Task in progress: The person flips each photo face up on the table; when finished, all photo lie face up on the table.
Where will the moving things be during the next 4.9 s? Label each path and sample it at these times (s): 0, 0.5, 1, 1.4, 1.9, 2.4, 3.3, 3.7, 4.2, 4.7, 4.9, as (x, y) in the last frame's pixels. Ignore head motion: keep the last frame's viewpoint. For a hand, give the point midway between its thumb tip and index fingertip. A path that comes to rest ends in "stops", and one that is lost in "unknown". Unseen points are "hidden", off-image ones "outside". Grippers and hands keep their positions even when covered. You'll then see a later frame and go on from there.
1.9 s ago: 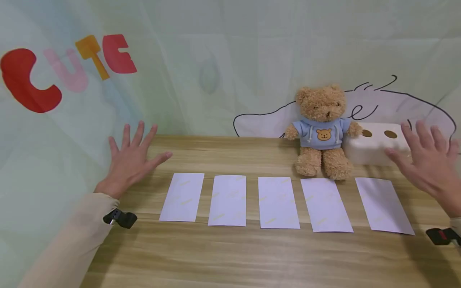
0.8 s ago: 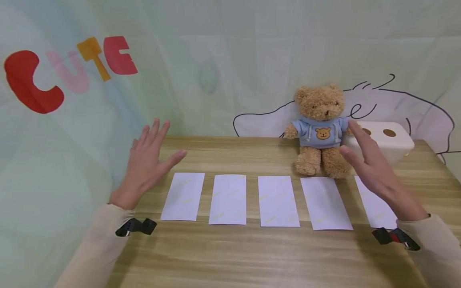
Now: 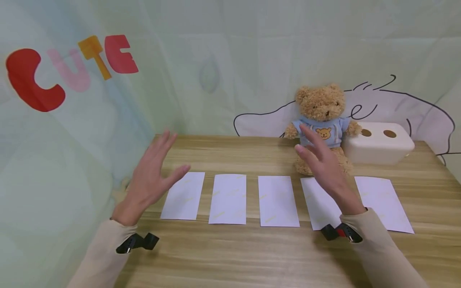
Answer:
photo of silhouettes under pink sky: (183, 196) (183, 196) (183, 196) (183, 196) (183, 196) (183, 196) (183, 196) (183, 195) (184, 194) (185, 186) (185, 185)
left hand: (175, 150) (174, 165) (171, 178) (174, 186) (175, 192) (176, 197) (178, 201) (178, 203) (177, 205) (174, 202) (172, 200)
right hand: (289, 137) (257, 141) (227, 150) (209, 160) (197, 169) (193, 183) (193, 189) (192, 189) (194, 187) stops

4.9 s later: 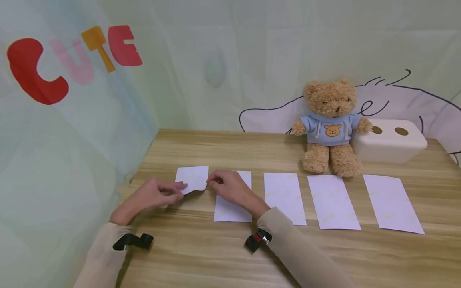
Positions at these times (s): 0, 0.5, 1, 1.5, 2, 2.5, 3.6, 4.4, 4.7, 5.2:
photo of silhouettes under pink sky: (190, 181) (189, 183) (186, 189) (183, 190) (184, 185) (184, 181) (187, 178) (187, 189) stops
left hand: (176, 196) (175, 201) (183, 191) (183, 188) (176, 184) (168, 178) (167, 176) (168, 187) stops
right hand: (201, 183) (199, 185) (194, 183) (192, 181) (192, 184) (188, 185) (194, 180) (193, 188) stops

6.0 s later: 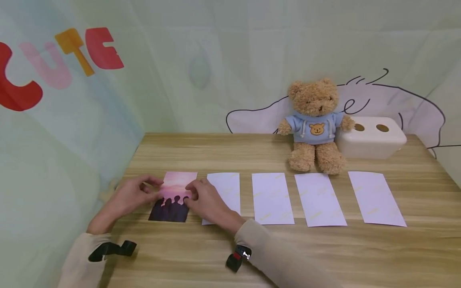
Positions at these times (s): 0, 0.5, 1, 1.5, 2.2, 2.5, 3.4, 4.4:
photo of sunset with blue sky: (222, 198) (222, 198) (222, 198) (222, 198) (222, 198) (222, 198) (223, 196) (223, 187)
left hand: (157, 188) (173, 178) (195, 186) (206, 188) (212, 201) (213, 206) (214, 206) (210, 199)
right hand: (179, 194) (193, 182) (210, 180) (224, 179) (226, 182) (226, 184) (227, 183) (231, 186)

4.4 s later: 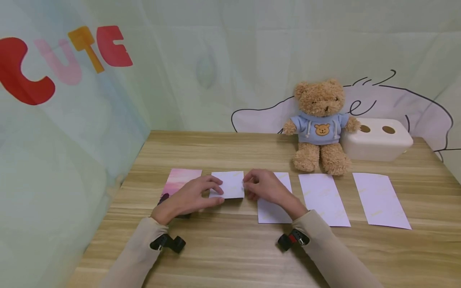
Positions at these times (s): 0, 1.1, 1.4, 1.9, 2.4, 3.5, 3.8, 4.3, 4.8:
photo of sunset with blue sky: (227, 185) (225, 191) (224, 188) (227, 184) (227, 180) (226, 171) (225, 174) (225, 181) (225, 189)
left hand: (215, 196) (217, 190) (217, 184) (214, 173) (212, 175) (201, 165) (201, 167) (202, 174) (202, 183)
right hand: (235, 184) (230, 177) (226, 171) (220, 175) (218, 177) (232, 169) (232, 170) (232, 174) (231, 181)

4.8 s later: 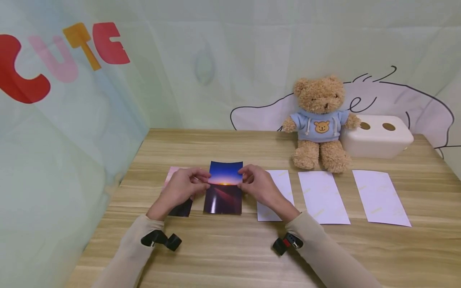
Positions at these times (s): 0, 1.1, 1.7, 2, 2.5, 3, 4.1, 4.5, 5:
left hand: (202, 181) (203, 186) (208, 182) (221, 181) (247, 187) (264, 194) (267, 208) (265, 206) (263, 206)
right hand: (230, 179) (229, 186) (234, 176) (243, 170) (263, 171) (273, 174) (276, 180) (277, 179) (280, 182)

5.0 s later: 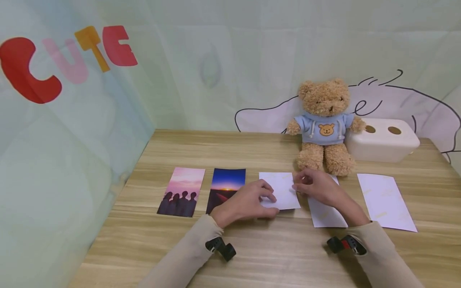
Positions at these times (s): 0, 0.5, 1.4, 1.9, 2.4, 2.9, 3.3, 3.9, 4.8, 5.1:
photo of people outside building: (279, 191) (279, 192) (277, 191) (276, 187) (274, 188) (276, 182) (278, 180) (276, 177) (274, 184) (272, 186)
left hand: (266, 207) (266, 208) (269, 193) (267, 188) (266, 180) (262, 179) (258, 178) (253, 172) (248, 178) (248, 181)
right hand: (284, 184) (283, 191) (282, 182) (275, 179) (267, 182) (265, 183) (271, 178) (279, 172) (279, 177) (278, 179)

